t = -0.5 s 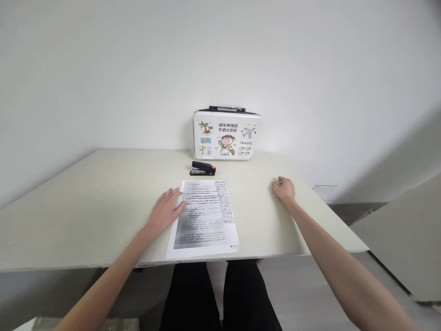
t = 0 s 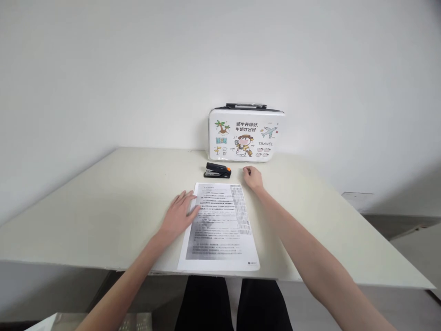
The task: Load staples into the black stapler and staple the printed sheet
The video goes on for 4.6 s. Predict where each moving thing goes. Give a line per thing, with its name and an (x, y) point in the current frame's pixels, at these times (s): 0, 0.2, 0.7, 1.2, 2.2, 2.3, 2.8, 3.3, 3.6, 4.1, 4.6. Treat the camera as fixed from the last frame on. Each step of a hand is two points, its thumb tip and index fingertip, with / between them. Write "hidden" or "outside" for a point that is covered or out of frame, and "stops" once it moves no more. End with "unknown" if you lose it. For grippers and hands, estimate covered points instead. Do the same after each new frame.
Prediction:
black stapler with orange button: (218, 170) (218, 170) (218, 170) (218, 170) (218, 170) (218, 170) (218, 170) (218, 170) (218, 170) (220, 167) (235, 172)
bunch of staple strips: (252, 174) (236, 170) (235, 169) (236, 175) stops
left hand: (198, 207)/(197, 199) (198, 208)/(197, 199) (197, 207)/(197, 199) (196, 207)/(196, 200) (186, 201)/(188, 191) (186, 201)/(188, 191) (185, 201)/(188, 194) (183, 199)/(187, 195) (190, 184)/(192, 179) (220, 167)/(216, 164) (227, 175)/(227, 170)
right hand: (245, 169)/(242, 170) (239, 165)/(234, 169) (239, 163)/(234, 168) (242, 163)/(236, 166) (303, 217)/(295, 225) stops

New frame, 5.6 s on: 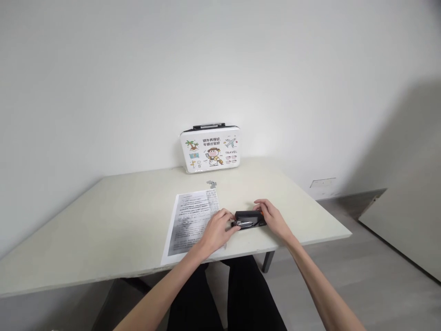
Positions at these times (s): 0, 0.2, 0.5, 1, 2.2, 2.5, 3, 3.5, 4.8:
printed paper sheet: (193, 224) (193, 224) (193, 224) (185, 219) (181, 222) stops
single staple strip: hidden hidden hidden hidden hidden hidden hidden (221, 211) (219, 225)
left hand: (240, 226)/(238, 222) (240, 224)/(236, 225) (236, 226)/(233, 226) (222, 231)/(222, 217) (224, 214)/(222, 211) (212, 190)/(213, 188) (218, 191)/(217, 193) (220, 208)/(223, 210) (223, 228)/(225, 227)
right hand: (261, 202)/(255, 204) (260, 202)/(255, 204) (255, 206)/(251, 212) (254, 206)/(252, 215) (251, 213)/(250, 213) (248, 218)/(249, 213) stops

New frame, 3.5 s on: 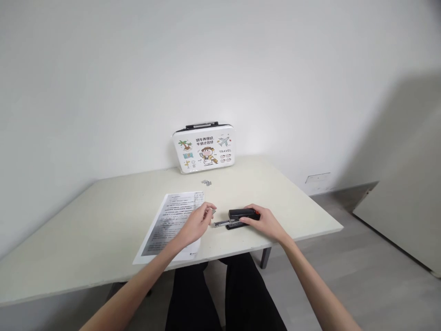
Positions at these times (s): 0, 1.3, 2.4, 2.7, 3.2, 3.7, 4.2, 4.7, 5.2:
black stapler with orange button: (243, 218) (244, 218) (243, 220) (243, 222) (243, 224) (243, 224) (243, 225) (242, 225) (241, 228)
printed paper sheet: (173, 225) (173, 225) (173, 225) (171, 227) (172, 236) (186, 236) (196, 234) (197, 231) (201, 230)
single staple strip: (214, 211) (213, 226) hidden hidden hidden hidden hidden hidden hidden
left hand: (213, 209)/(217, 211) (216, 229)/(218, 228) (235, 228)/(228, 220) (204, 234)/(204, 224) (180, 268)/(191, 247) (198, 264)/(212, 247) (209, 262)/(223, 244) (227, 251)/(225, 232) (237, 241)/(232, 215)
right hand: (241, 218)/(242, 214) (242, 220)/(243, 215) (243, 223)/(246, 219) (241, 224)/(246, 222) (241, 225)/(246, 222) (241, 226)/(245, 223) (239, 227)/(244, 224) (239, 213)/(240, 219) (222, 211)/(221, 210)

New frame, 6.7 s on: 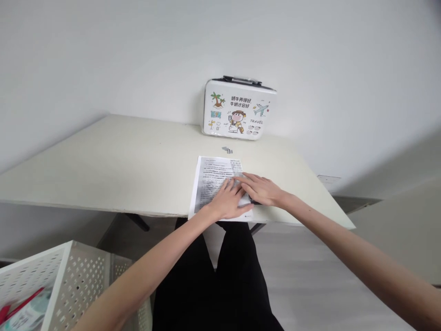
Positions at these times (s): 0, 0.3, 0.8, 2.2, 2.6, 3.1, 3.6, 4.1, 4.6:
black stapler with orange button: (257, 200) (257, 200) (256, 199) (263, 178) (258, 169) (256, 166) (270, 166) (314, 169) (279, 176)
printed paper sheet: (220, 187) (220, 187) (217, 189) (213, 191) (213, 191) (213, 191) (228, 195) (294, 182) (291, 181)
left hand: (254, 207)/(251, 186) (253, 207)/(250, 186) (251, 207)/(247, 185) (197, 191)/(196, 176) (196, 192)/(197, 178) (196, 192)/(198, 179) (205, 210)/(213, 188) (280, 192)/(279, 179) (246, 176)/(246, 169)
right hand: (243, 185)/(236, 177) (242, 186)/(234, 177) (243, 181)/(235, 173) (268, 182)/(269, 180) (262, 173)/(265, 171) (260, 171)/(263, 168) (274, 169)/(274, 171) (321, 173)/(318, 174) (284, 180)/(283, 177)

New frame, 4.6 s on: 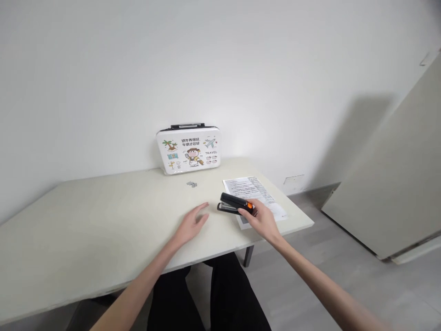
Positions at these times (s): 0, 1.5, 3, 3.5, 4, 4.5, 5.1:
black stapler with orange button: (236, 205) (184, 225) (193, 220) (190, 218) (186, 203) (172, 195) (165, 193)
left hand: (208, 215)/(210, 206) (148, 228)/(154, 224) (157, 229)/(171, 217) (163, 228)/(165, 224) (147, 235)/(147, 234) stops
right hand: (240, 209)/(242, 204) (193, 228)/(195, 222) (205, 223)/(206, 214) (199, 221)/(203, 213) (192, 205)/(196, 199) (178, 199)/(180, 193) (178, 201)/(179, 191)

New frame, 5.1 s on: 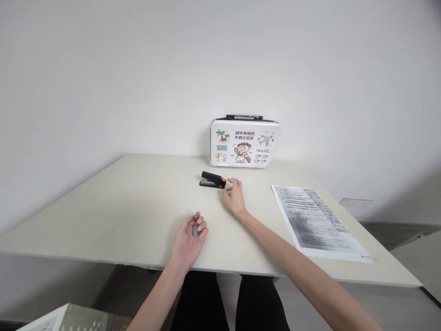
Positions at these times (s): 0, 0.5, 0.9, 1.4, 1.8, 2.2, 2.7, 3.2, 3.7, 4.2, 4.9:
single staple strip: (195, 230) (222, 226) (269, 229) (354, 216) (352, 219) stops
left hand: (197, 217)/(197, 214) (217, 209)/(229, 205) (238, 212)/(245, 217) (200, 214)/(201, 218) (201, 216)/(203, 220) (201, 215)/(202, 218) (201, 218)/(203, 221) (201, 220)/(202, 222) stops
right hand: (224, 190)/(225, 180) (218, 232)/(218, 219) (266, 232)/(263, 224) (350, 219)/(345, 214) (340, 212)/(334, 205) (268, 234)/(263, 219) (259, 236)/(252, 227) (261, 237)/(255, 230) (261, 237)/(254, 230) (262, 238)/(255, 232) (305, 235)/(301, 219)

